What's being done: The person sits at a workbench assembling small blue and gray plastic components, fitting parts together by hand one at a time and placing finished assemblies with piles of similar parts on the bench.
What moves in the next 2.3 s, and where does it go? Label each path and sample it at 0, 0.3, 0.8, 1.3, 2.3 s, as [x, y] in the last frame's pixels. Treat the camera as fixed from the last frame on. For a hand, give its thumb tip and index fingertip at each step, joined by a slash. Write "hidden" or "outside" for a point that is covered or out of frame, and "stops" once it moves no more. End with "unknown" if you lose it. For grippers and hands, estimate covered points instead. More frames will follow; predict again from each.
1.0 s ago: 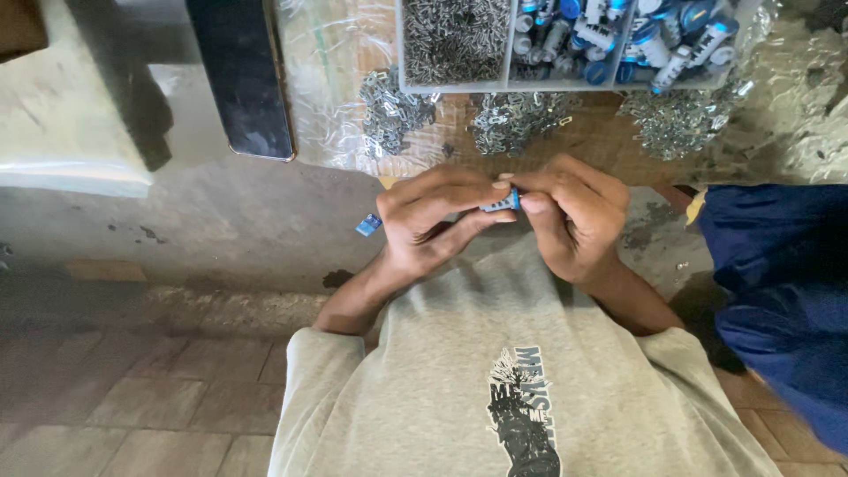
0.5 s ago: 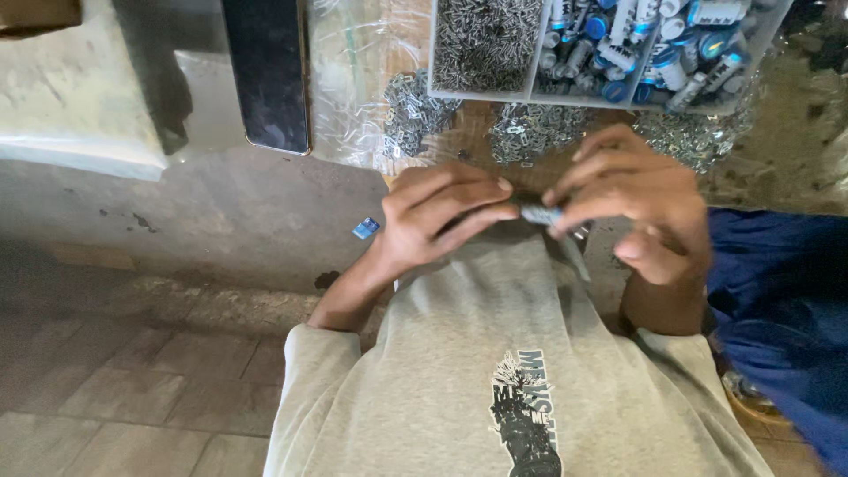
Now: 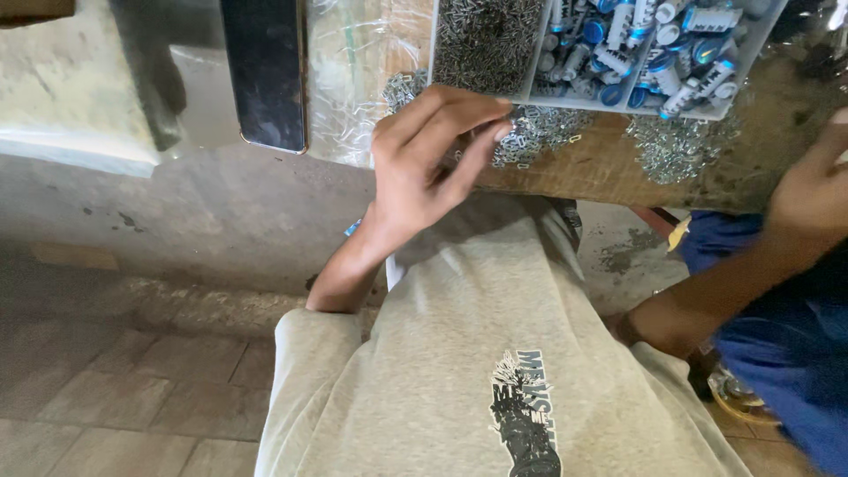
left hand: [505, 128]/[498, 107] [571, 60]/[585, 15] [572, 23]/outside [601, 20]/outside [465, 52]/[461, 15]
right hand: [832, 132]/[823, 150] [777, 167]/[794, 146] [665, 86]/[681, 60] outside [540, 20]/[561, 15]

